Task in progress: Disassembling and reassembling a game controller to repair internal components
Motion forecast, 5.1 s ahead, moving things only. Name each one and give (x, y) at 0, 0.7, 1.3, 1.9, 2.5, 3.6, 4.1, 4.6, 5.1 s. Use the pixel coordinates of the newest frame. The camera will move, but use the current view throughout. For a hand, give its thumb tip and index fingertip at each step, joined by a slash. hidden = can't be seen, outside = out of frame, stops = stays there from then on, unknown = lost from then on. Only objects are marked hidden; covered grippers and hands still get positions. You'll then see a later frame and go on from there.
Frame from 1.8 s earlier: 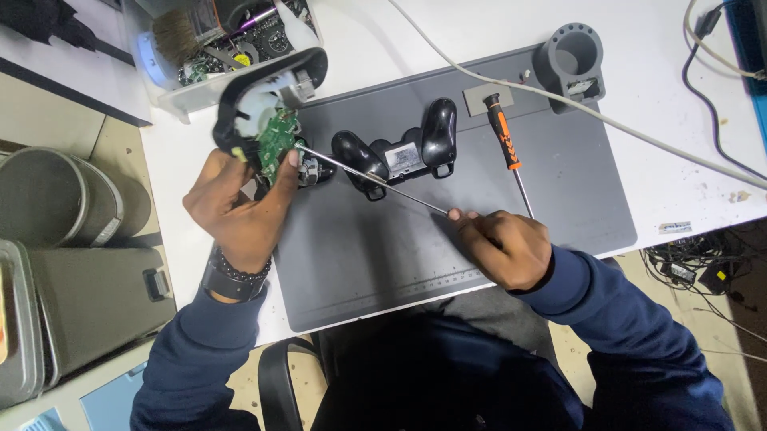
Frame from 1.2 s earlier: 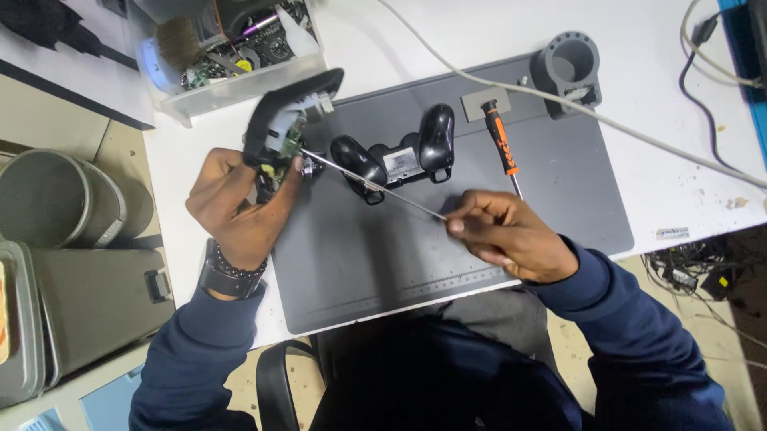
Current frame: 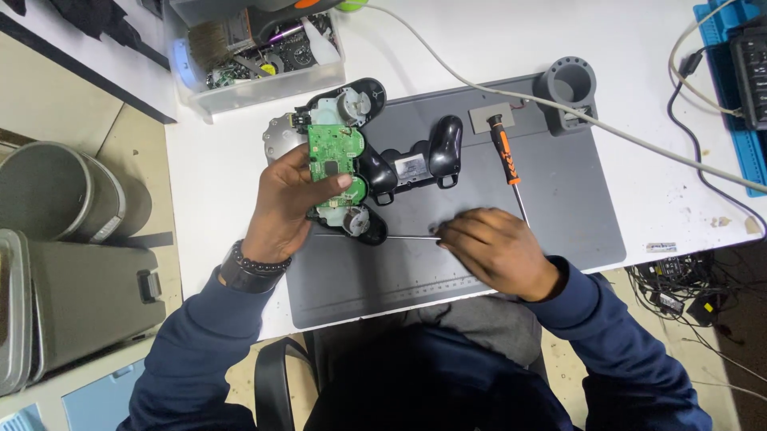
opened controller half with green circuit board: (337, 162) (404, 232) (412, 214) (423, 231) (430, 243) (432, 229) (433, 240) (437, 244) (431, 248)
left hand: (351, 176)/(341, 145) (402, 253)/(406, 202) (395, 226)/(393, 168) (407, 248)/(411, 218) (411, 261)/(415, 236) (393, 232)/(398, 202) (391, 234)/(393, 212) (397, 248)/(398, 231) (403, 247)/(400, 224)
right hand: (443, 246)/(441, 236) (464, 246)/(453, 192) (461, 220)/(455, 186) (442, 242)/(463, 205) (444, 244)/(454, 228) (449, 229)/(454, 201) (457, 226)/(453, 203) (462, 227)/(454, 204) (453, 233)/(454, 205)

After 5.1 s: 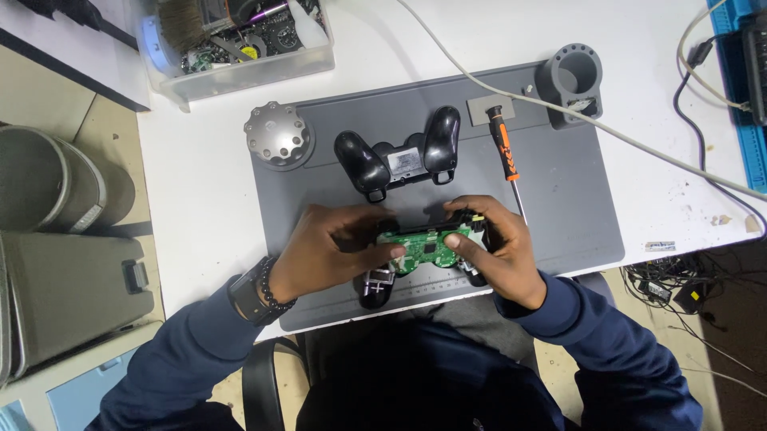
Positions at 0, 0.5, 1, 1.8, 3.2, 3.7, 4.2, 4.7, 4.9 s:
left hand: (394, 251)/(392, 225) (385, 231)/(382, 226) (388, 238)/(367, 246) (387, 240)/(358, 247) (386, 242)/(356, 250) (388, 248)/(372, 243) (389, 250)/(378, 240) (385, 243)/(369, 243) (384, 242)/(371, 240)
right hand: (447, 234)/(448, 204) (460, 234)/(452, 198) (468, 238)/(447, 202) (463, 241)/(443, 203) (454, 240)/(439, 210) (456, 241)/(446, 220) (457, 240)/(449, 221) (449, 241)/(445, 213) (445, 248)/(444, 213)

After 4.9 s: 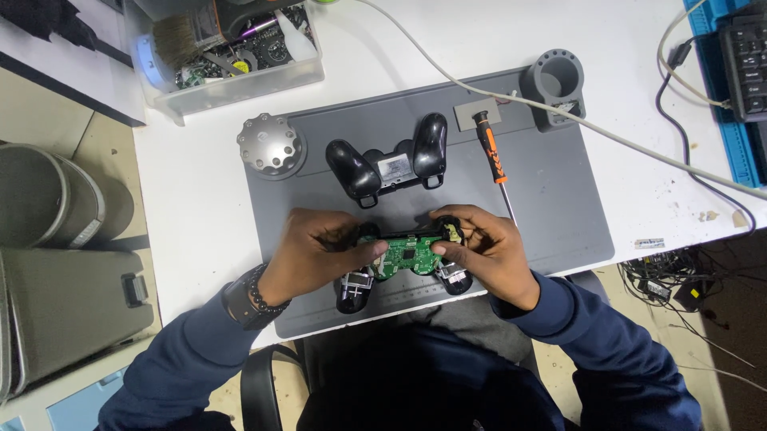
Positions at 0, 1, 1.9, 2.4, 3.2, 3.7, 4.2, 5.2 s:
opened controller half with green circuit board: (406, 255) (407, 255) (406, 255) (406, 255) (406, 254) (406, 254) (405, 244) (394, 212)
left hand: (375, 246)/(363, 245) (375, 244)/(358, 247) (374, 244)/(359, 246) (375, 243)/(358, 247) (373, 243)/(361, 243) (373, 243)/(359, 245) (375, 233)/(357, 246) (373, 217)/(367, 191)
right hand: (436, 251)/(434, 216) (454, 247)/(436, 214) (451, 250)/(437, 214) (450, 250)/(436, 214) (450, 249)/(437, 214) (452, 247)/(439, 212) (445, 238)/(429, 187) (486, 142)/(464, 113)

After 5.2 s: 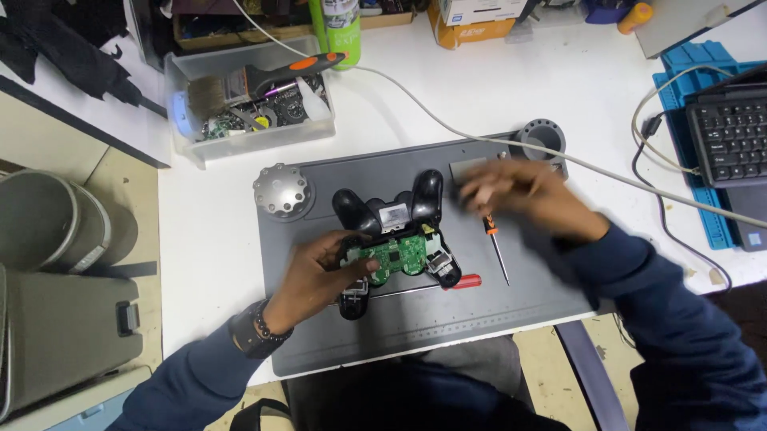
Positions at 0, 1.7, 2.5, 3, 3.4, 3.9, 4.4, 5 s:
opened controller half with green circuit board: (395, 259) (394, 259) (394, 265) (394, 259) (393, 258) (390, 253) (397, 258) (411, 260)
left hand: (375, 263)/(371, 238) (372, 255)/(375, 246) (371, 251)/(367, 262) (366, 244)/(368, 239) (362, 246)/(364, 239) (360, 237)/(365, 226) (364, 245)/(367, 228) (383, 278)/(370, 224)
right hand: (480, 202)/(460, 174) (529, 0)/outside (535, 49)/outside unknown

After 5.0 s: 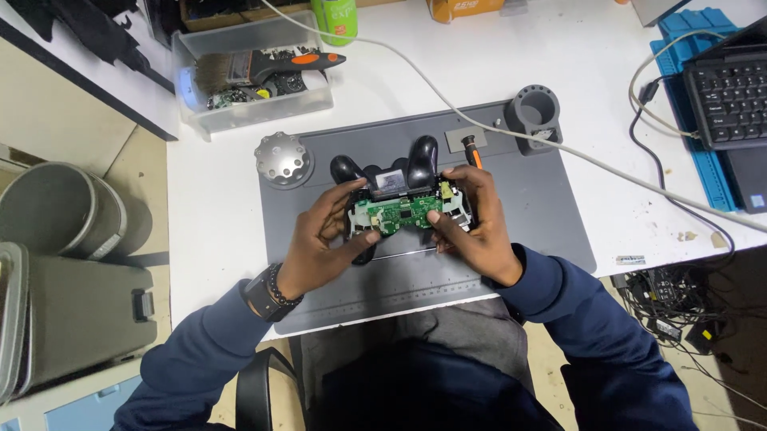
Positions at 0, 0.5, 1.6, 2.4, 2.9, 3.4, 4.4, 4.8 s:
opened controller half with green circuit board: (405, 214) (400, 219) (383, 230) (394, 235) stops
left hand: (377, 231)/(364, 178) (381, 242)/(354, 170) (367, 225)/(360, 192) (376, 233)/(370, 197) (378, 231)/(375, 203) (376, 236)/(372, 208) (371, 227)/(365, 203) (376, 226)/(364, 204)
right hand: (438, 211)/(451, 174) (433, 219)/(448, 172) (450, 206)/(425, 222) (420, 239)/(413, 235) (416, 237)/(407, 232) (416, 239)/(407, 234) (431, 220)/(409, 214) (431, 217)/(411, 207)

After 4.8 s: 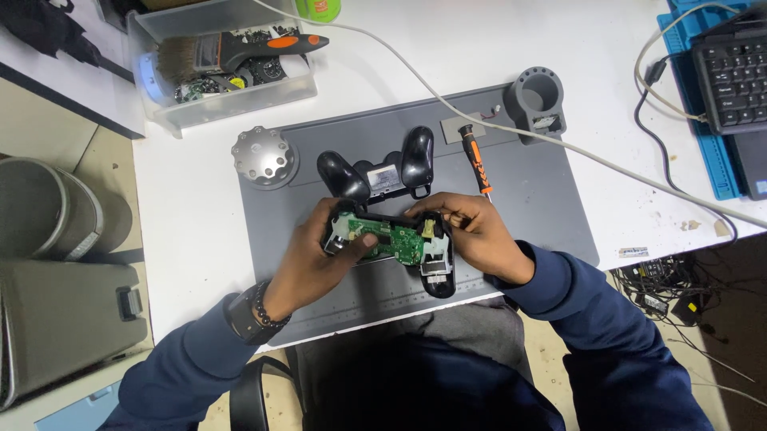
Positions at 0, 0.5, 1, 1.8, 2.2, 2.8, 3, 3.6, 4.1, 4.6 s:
opened controller half with green circuit board: (389, 242) (392, 241) (391, 240) (389, 239) (390, 240) (389, 240) (387, 238) (388, 239) (374, 231) (387, 242)
right hand: (430, 219)/(408, 209) (430, 221)/(415, 230) (425, 216)/(409, 219) (419, 224)/(403, 225) (421, 214)/(404, 212) (420, 216)/(401, 217) (419, 216)/(400, 218) (417, 217)/(399, 218) (428, 231)/(412, 218) (416, 233)/(405, 228)

